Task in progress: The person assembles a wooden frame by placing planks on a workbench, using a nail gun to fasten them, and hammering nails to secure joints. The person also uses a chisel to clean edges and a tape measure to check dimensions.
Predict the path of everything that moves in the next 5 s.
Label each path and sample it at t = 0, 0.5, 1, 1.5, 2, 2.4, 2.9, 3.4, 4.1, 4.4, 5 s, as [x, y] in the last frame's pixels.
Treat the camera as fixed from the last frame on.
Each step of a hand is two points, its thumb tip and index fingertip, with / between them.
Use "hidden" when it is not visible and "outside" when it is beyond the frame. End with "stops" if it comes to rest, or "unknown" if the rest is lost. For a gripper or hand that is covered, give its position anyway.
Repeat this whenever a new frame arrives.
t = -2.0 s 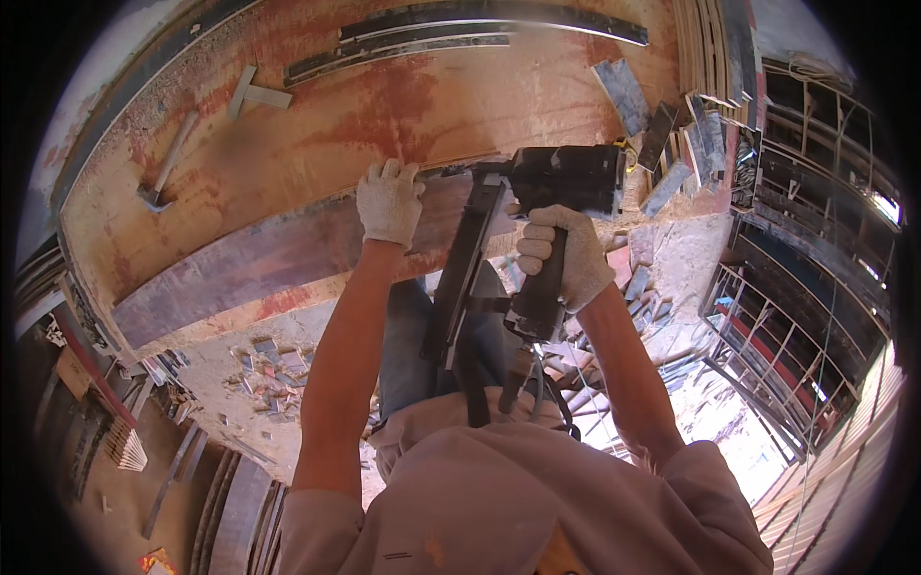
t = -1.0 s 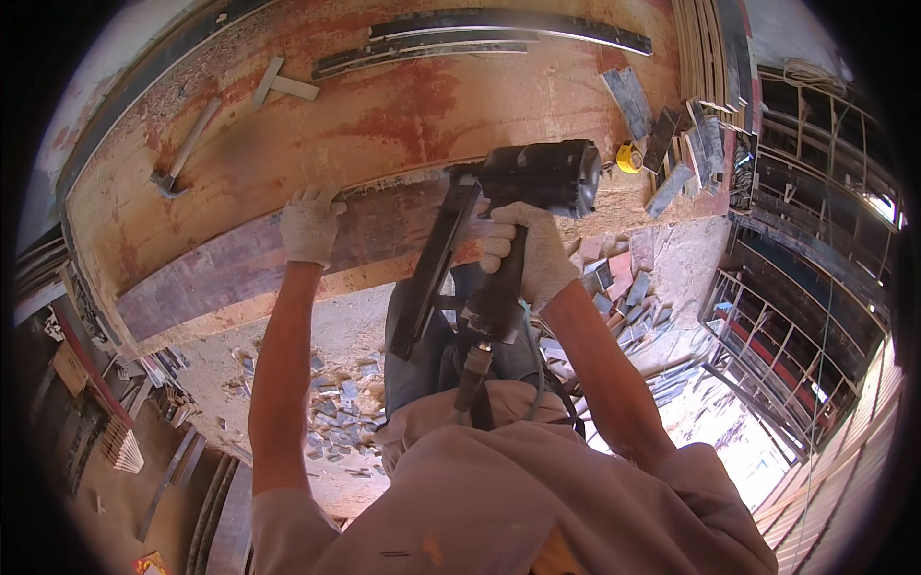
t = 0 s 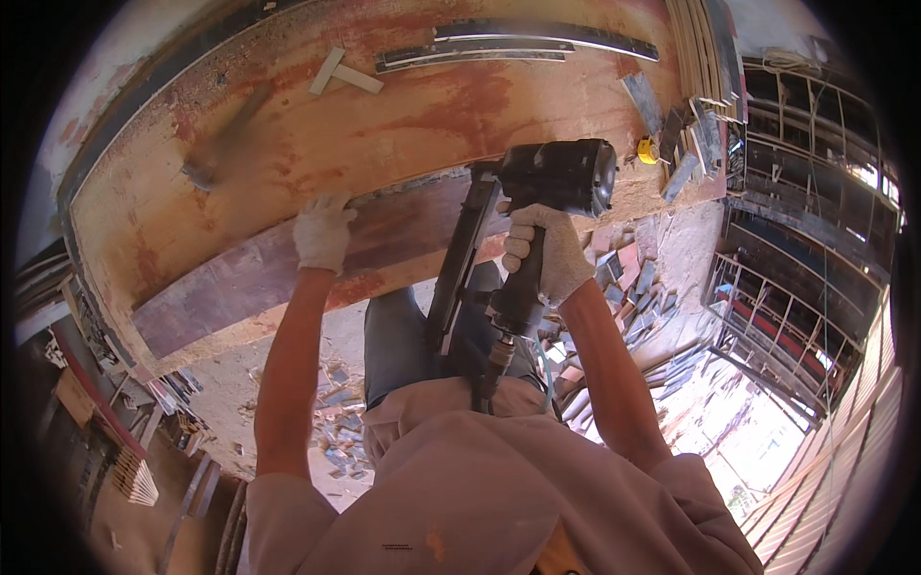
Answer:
black pneumatic nail gun: [550, 177] [492, 180] [435, 192] [434, 191] [575, 214] [509, 265] [526, 234] [476, 244] [458, 243] [466, 246] [474, 247]
thin dark wooden strip: [475, 46] [475, 46] [475, 46] [475, 46] [475, 46] [470, 48] [351, 198] [300, 244] [253, 294] [241, 256] [237, 257]
left hand: [352, 213]/[348, 195] [341, 217]/[337, 201] [339, 217]/[340, 197] [331, 217]/[338, 199] [381, 124]/[380, 105] [453, 44]/[453, 27] [234, 297]/[220, 290] [253, 322]/[257, 311] [268, 292]/[256, 271] [268, 256]/[262, 232] [263, 255]/[259, 229]
right hand: [516, 213]/[500, 207] [457, 222]/[448, 222] [409, 244]/[403, 240] [405, 240]/[397, 238] [546, 255]/[542, 260] [481, 294]/[485, 288] [503, 277]/[505, 278] [447, 283]/[450, 288] [432, 286]/[437, 298] [437, 293]/[443, 306] [448, 293]/[449, 300]

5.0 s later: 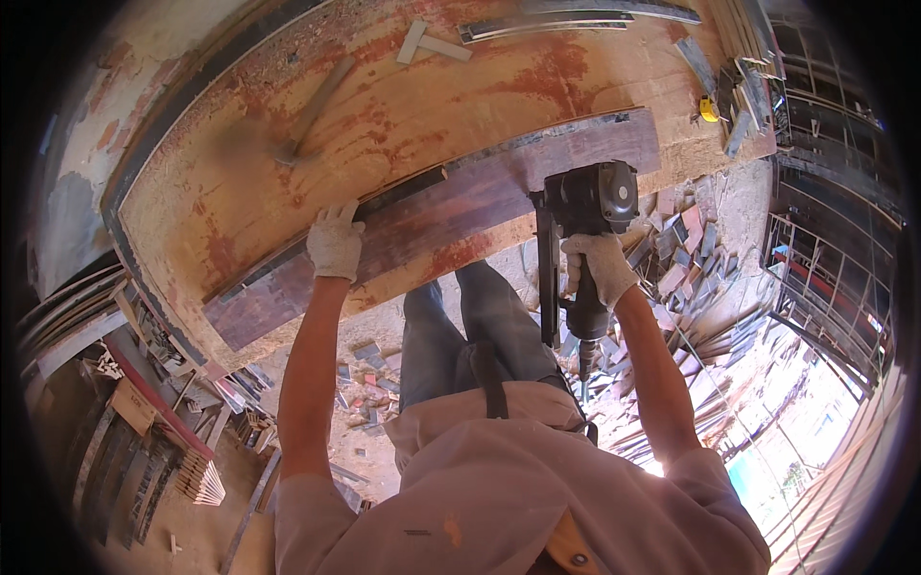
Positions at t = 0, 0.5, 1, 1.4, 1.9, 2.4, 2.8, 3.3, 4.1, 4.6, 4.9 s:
black pneumatic nail gun: [589, 198] [588, 198] [581, 193] [506, 160] [467, 162] [416, 183] [379, 215] [307, 259] [229, 303] [212, 317] [197, 328]
thin dark wooden strip: [331, 230] [333, 227] [335, 225] [334, 225] [326, 226] [317, 231] [308, 236] [299, 243] [271, 260] stops
left hand: [358, 227]/[352, 201] [357, 230]/[351, 205] [360, 228]/[357, 203] [362, 226]/[358, 203] [366, 225]/[363, 202] [370, 221]/[366, 203] [286, 261]/[281, 245] [292, 258]/[288, 247] [248, 286]/[244, 273] [244, 290]/[242, 269] [247, 302]/[236, 266]
right hand: [567, 244]/[569, 250] [568, 247]/[571, 254] [569, 251]/[569, 257] [509, 224]/[515, 228] [475, 219]/[469, 217] [438, 227]/[434, 228] [424, 235]/[418, 234] [364, 271]/[363, 267] [288, 309]/[287, 304] [270, 315]/[270, 312] [251, 328]/[252, 321]

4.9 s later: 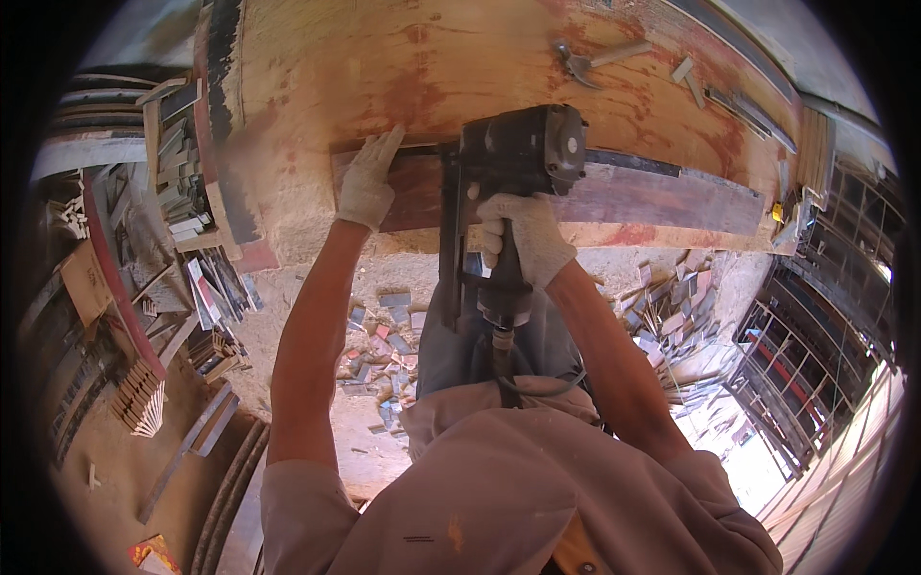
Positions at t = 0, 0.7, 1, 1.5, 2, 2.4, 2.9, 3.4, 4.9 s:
black pneumatic nail gun: [520, 152] [731, 277] [758, 258] [776, 171] [763, 177] stops
curved plank with one red face: [586, 194] [586, 194] [599, 188] [614, 192] [617, 203] [603, 172] [560, 166] [565, 156] [565, 156]
wooden-handled claw hammer: [604, 57] [604, 57] [604, 57] [604, 57] [604, 57] [604, 57] [604, 57] [604, 57] [495, 216]
left hand: [376, 178]/[399, 128] [453, 164]/[453, 124] [586, 168]/[589, 130] [557, 184]/[579, 155] [536, 222]/[549, 177] [593, 224]/[587, 183] [564, 229]/[546, 191] [473, 219]/[445, 184] [345, 142]/[323, 144]
right hand: [485, 203]/[481, 196] [686, 304]/[684, 304] [732, 278]/[734, 277] [765, 179]/[772, 176] [729, 204]/[736, 212] [735, 200]/[743, 196] [651, 81]/[643, 50] [615, 52]/[604, 34] [498, 230]/[500, 214]

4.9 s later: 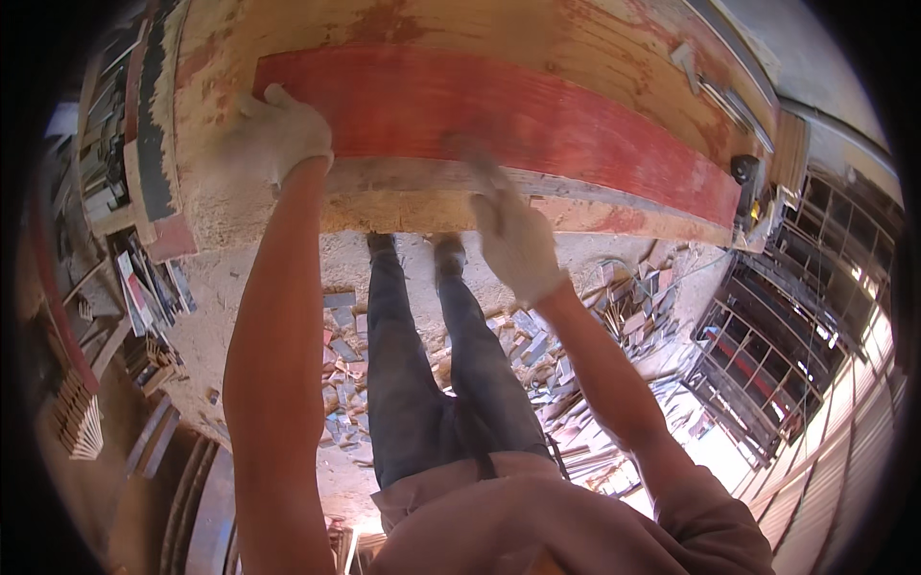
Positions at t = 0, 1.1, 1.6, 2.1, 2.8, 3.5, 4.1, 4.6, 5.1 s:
wooden-handled claw hammer: [486, 172] [662, 210] [550, 187] [622, 215] [635, 203] [466, 172] [461, 178] [566, 189] [573, 206]
left hand: [287, 89]/[261, 95] [473, 81]/[421, 37] [461, 77]/[414, 39] [439, 81]/[392, 39] [449, 83]/[403, 40] [376, 81]/[370, 40] [377, 71]/[365, 34] [495, 88]/[452, 43] [553, 114]/[522, 61]
right hand: [483, 198]/[484, 178] [605, 241]/[614, 216] [534, 222]/[544, 223] [597, 227]/[597, 237] [612, 222]/[616, 209] [464, 219]/[483, 212] [467, 209]/[488, 215] [549, 215]/[559, 197] [561, 222]/[566, 233]

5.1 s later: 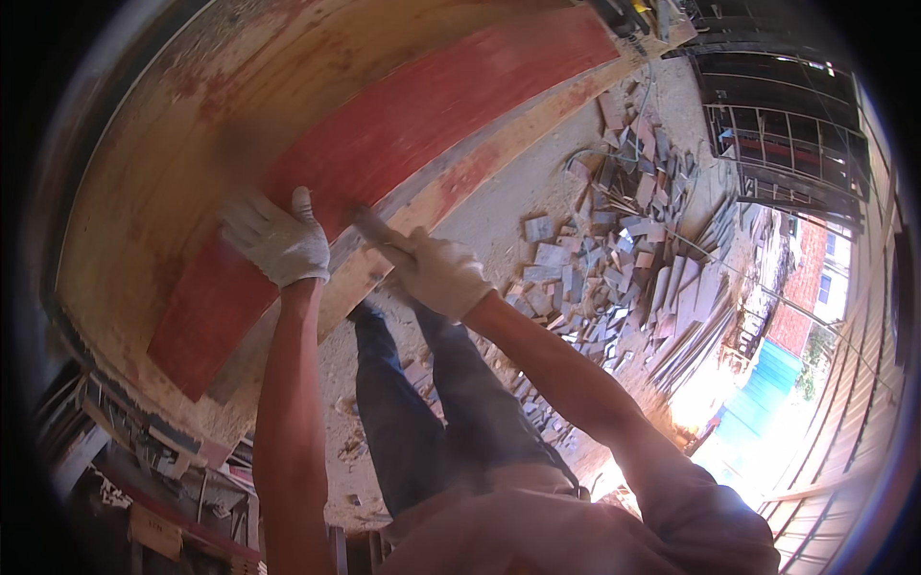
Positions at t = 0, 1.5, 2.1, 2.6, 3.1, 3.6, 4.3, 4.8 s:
wooden-handled claw hammer: [381, 236] [446, 180] [461, 187] [567, 107] [591, 94] [575, 131] [589, 115] [583, 5]
left hand: [300, 184]/[241, 185] [352, 144]/[302, 128] [342, 151]/[291, 137] [391, 117]/[327, 113] [426, 95]/[364, 90] [409, 104]/[355, 97] [415, 99]/[364, 87] [400, 106]/[350, 106]
right hand: [392, 253]/[415, 247] [459, 203]/[475, 200] [476, 198]/[492, 194] [569, 124]/[568, 125] [596, 117]/[585, 86] [590, 135]/[596, 130] [601, 125]/[609, 120] [600, 18]/[606, 17]

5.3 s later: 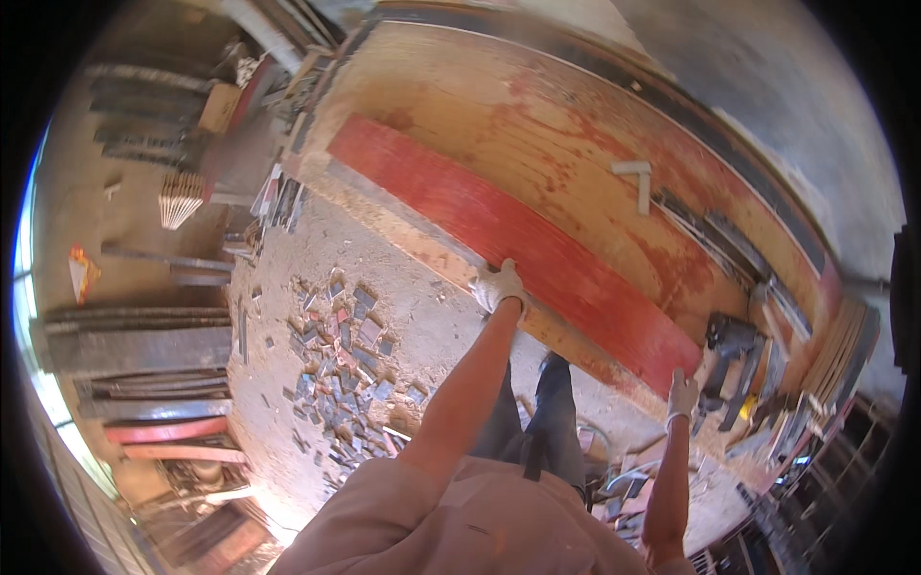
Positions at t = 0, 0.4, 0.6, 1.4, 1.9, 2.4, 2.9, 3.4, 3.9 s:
curved plank with one red face: [535, 256] [520, 229] [527, 223] [503, 212] [303, 122] [198, 18] [200, 28] [232, 6] [298, 31]
left hand: [508, 259]/[481, 268] [505, 255]/[508, 266] [517, 252]/[518, 264] [368, 235]/[376, 230] [226, 151]/[253, 138] [131, 110]/[131, 104] [150, 45]/[144, 42] [187, 42]/[183, 38] [254, 22]/[253, 22]
right hand: [680, 365]/[688, 368] [687, 363]/[678, 378] [675, 369]/[676, 383] [481, 218]/[506, 206] [229, 163]/[254, 148] [198, 75]/[210, 56] [187, 6]/outside [202, 34]/[207, 28] [247, 65]/[261, 57]

